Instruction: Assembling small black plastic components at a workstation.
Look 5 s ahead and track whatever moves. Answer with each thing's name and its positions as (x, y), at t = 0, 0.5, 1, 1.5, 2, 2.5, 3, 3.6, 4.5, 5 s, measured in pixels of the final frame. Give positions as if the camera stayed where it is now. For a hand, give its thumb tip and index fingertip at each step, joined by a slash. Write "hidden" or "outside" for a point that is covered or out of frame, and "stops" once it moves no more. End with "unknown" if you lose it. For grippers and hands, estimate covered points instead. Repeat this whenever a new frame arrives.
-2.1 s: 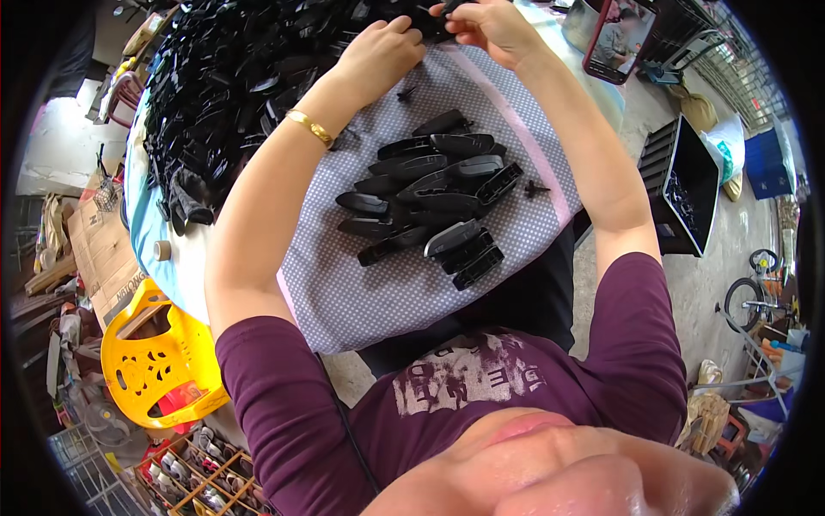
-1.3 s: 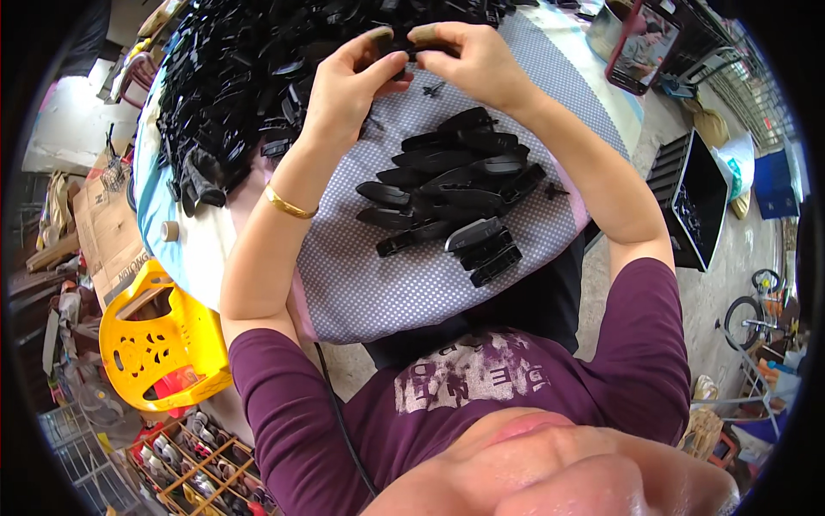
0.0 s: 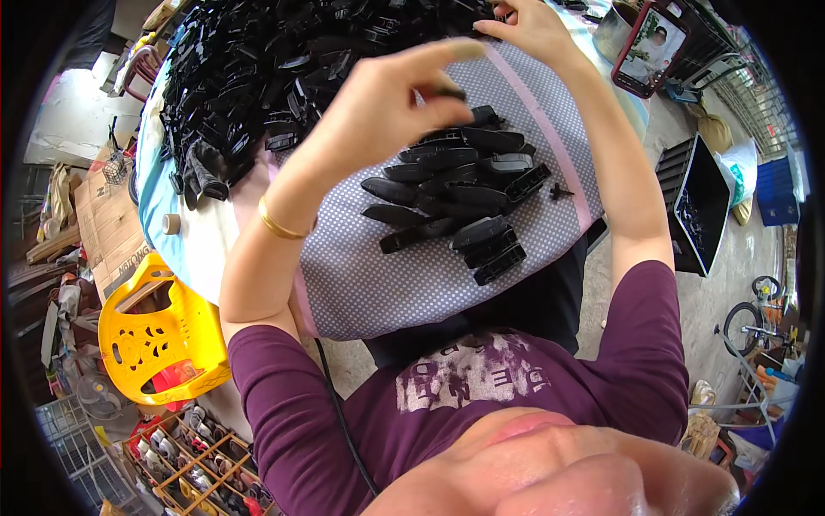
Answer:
black oval plastic shell: (472, 117) (490, 140) stops
black oval plastic shell: hidden (405, 64) (392, 53) (404, 48) (408, 40) (410, 48) (486, 178) stops
left hand: (454, 111)/(475, 67) (425, 73)/(408, 61) (414, 68)/(401, 53) (396, 47)/(394, 33) (399, 40)/(397, 22) (395, 35)/(405, 19) (490, 160)/(476, 129) (389, 42)/(358, 25) (396, 26)/(405, 15) (381, 27)/(386, 8)
right hand: (472, 35)/(475, 13) (431, 66)/(423, 45) (408, 59)/(407, 39) (416, 50)/(406, 24) (411, 59)/(408, 29) (401, 80)/(399, 61) (465, 18)/(471, 7) (439, 56)/(428, 30) (427, 29)/(425, 8) (430, 28)/(423, 8)

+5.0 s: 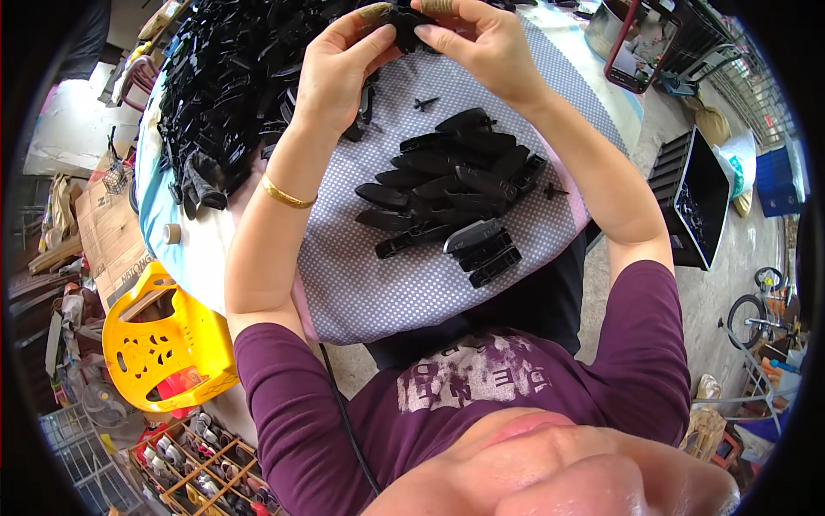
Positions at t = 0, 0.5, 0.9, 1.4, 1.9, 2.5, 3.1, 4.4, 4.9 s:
black oval plastic shell: (405, 31) (407, 25) (413, 42) (488, 155) (508, 155) stops
black oval plastic shell: hidden hidden hidden hidden hidden (400, 30) (397, 29) (420, 38) (479, 135)
left hand: (373, 31)/(379, 12) (382, 29)/(385, 7) (384, 32)/(395, 14) (492, 165)/(514, 128) (368, 59)/(350, 49) (386, 34)/(386, 14) (386, 36)/(376, 10) (430, 60)/(436, 24) (429, 85)/(411, 62)
right hand: (422, 31)/(415, 10) (416, 33)/(414, 6) (402, 67)/(393, 46) (458, 42)/(447, 20) (422, 59)/(417, 36) (412, 33)/(396, 20) (416, 41)/(407, 25) (430, 58)/(418, 37) (407, 42)/(406, 26)

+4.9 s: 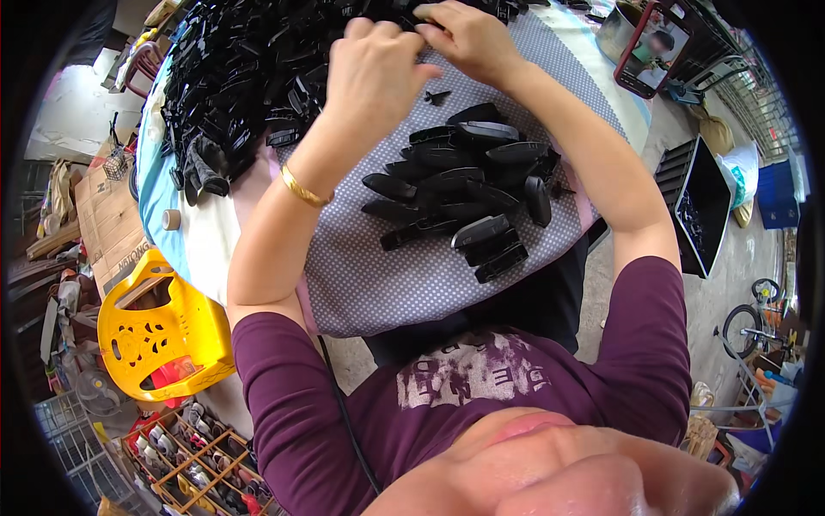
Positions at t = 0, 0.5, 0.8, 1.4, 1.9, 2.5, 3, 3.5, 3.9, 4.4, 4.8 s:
black oval plastic shell: hidden (382, 26) (388, 28) (428, 39) (426, 23) (407, 19) (413, 31) (410, 173) stops
left hand: (438, 79)/(421, 55) (374, 36)/(370, 12) (389, 27)/(389, 15) (415, 38)/(417, 21) (410, 36)/(408, 12) (389, 17)/outside (383, 17)/(400, 1) (410, 120)/(385, 111) (397, 92)/(380, 78) (353, 30)/(366, 42) (370, 42)/(372, 30)
right hand: (417, 36)/(417, 19) (413, 48)/(405, 33) (430, 45)/(433, 35) (443, 52)/(419, 4) (437, 11)/(432, 22) (418, 25)/(423, 19) (404, 65)/(400, 42) (399, 71)/(400, 51) (436, 77)/(433, 59) (381, 65)/(383, 31) (411, 80)/(417, 67)

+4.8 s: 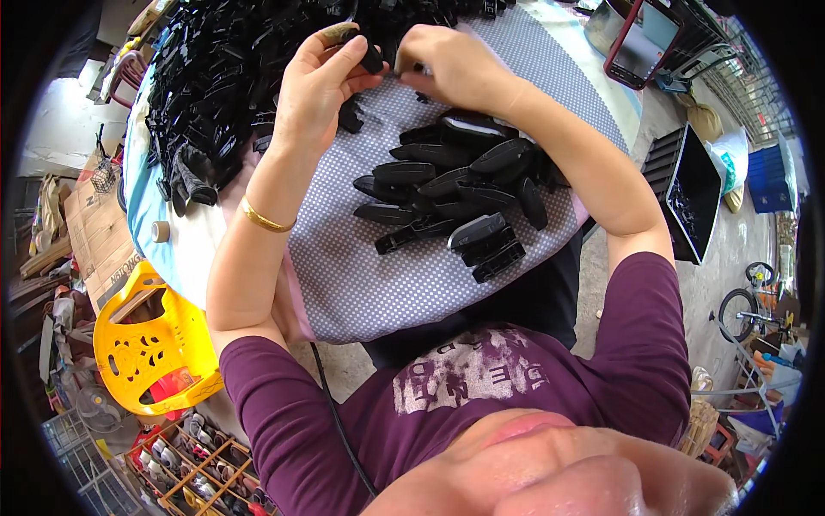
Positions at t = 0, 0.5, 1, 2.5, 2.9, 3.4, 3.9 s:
black oval plastic shell: (365, 53) (388, 54) (387, 49) hidden hidden hidden hidden
left hand: (358, 41)/(359, 29) (377, 54)/(374, 33) (364, 43)/(367, 23) (408, 53)/(414, 57) (392, 64)/(405, 56) (335, 149)/(327, 122) (337, 68)/(329, 35)
right hand: (400, 79)/(405, 66) (401, 45)/(388, 42) (384, 63)/(385, 41) (350, 143)/(325, 39) (394, 23)/(367, 26) (347, 121)/(333, 94) (387, 66)/(385, 53)

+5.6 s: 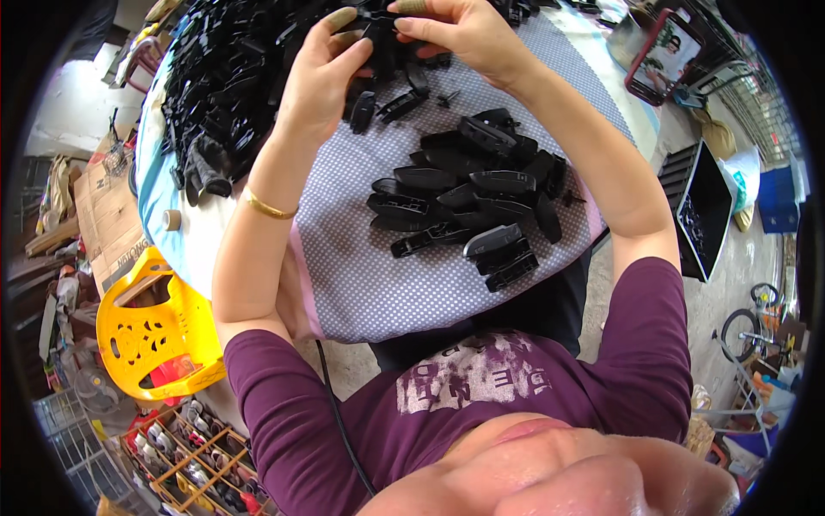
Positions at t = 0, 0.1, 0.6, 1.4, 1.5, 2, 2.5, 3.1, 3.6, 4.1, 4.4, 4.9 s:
black oval plastic shell: (373, 34) (372, 39) (378, 37) (439, 143) (447, 152) stops
black oval plastic shell: hidden hidden hidden hidden hidden (392, 69) (371, 49) (371, 47) (408, 77) (448, 201) stops
black oval plastic shell: hidden hidden hidden hidden hidden hidden hidden hidden hidden (416, 89) (386, 40) (377, 38)
left hand: (356, 47)/(356, 29) (347, 40)/(357, 20) (353, 39)/(356, 18) (452, 152)/(466, 106) (463, 175)/(473, 130) (389, 77)/(378, 58) (363, 49)/(362, 29) (347, 39)/(358, 23) (397, 70)/(407, 37) (397, 95)/(424, 77) (375, 39)/(391, 30) (370, 36)/(383, 16)
right hand: (393, 28)/(384, 21) (392, 37)/(385, 25) (385, 57)/(384, 36) outside outside (405, 6)/(410, 7) (384, 41)/(373, 44) (365, 71)/(373, 60) (438, 31)/(420, 15) (480, 10)/(488, 2) outside (395, 15)/(382, 23)

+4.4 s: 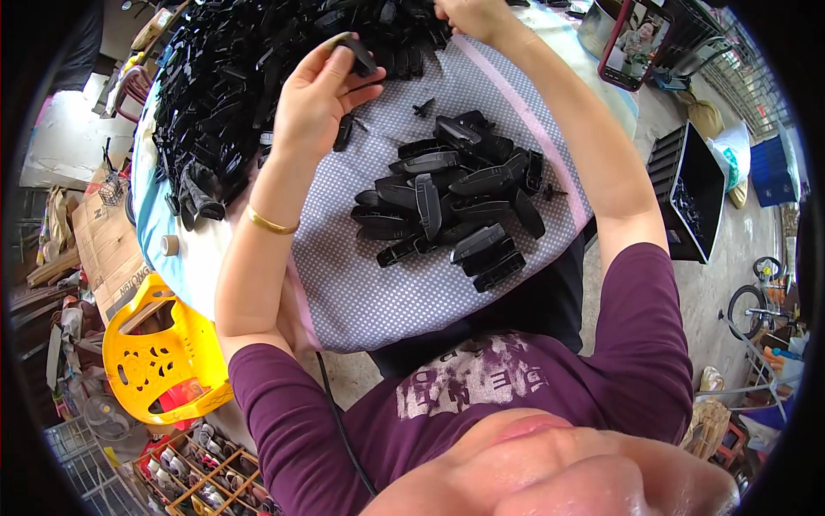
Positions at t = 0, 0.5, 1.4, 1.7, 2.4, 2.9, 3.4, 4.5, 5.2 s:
black oval plastic shell: (357, 55) (346, 56) (343, 49) (350, 58) (374, 110) (387, 141) (387, 141) (387, 141) hidden
black oval plastic shell: hidden hidden hidden hidden hidden (350, 115) (348, 74) (357, 98) hidden
left hand: (347, 55)/(362, 45) (341, 54)/(352, 33) (325, 48)/(335, 30) (329, 50)/(339, 31) (405, 132)/(408, 105) (344, 119)/(336, 106) (334, 77)/(330, 53) (374, 110)/(371, 75) (331, 106)/(337, 81)
right hand: outside (363, 31)/(352, 40) (347, 72)/(356, 62) (348, 90)/(350, 71) (444, 13)/(441, 0) (366, 45)/(346, 46) (358, 60)/(338, 63) (415, 23)/(400, 11) (354, 7)/outside

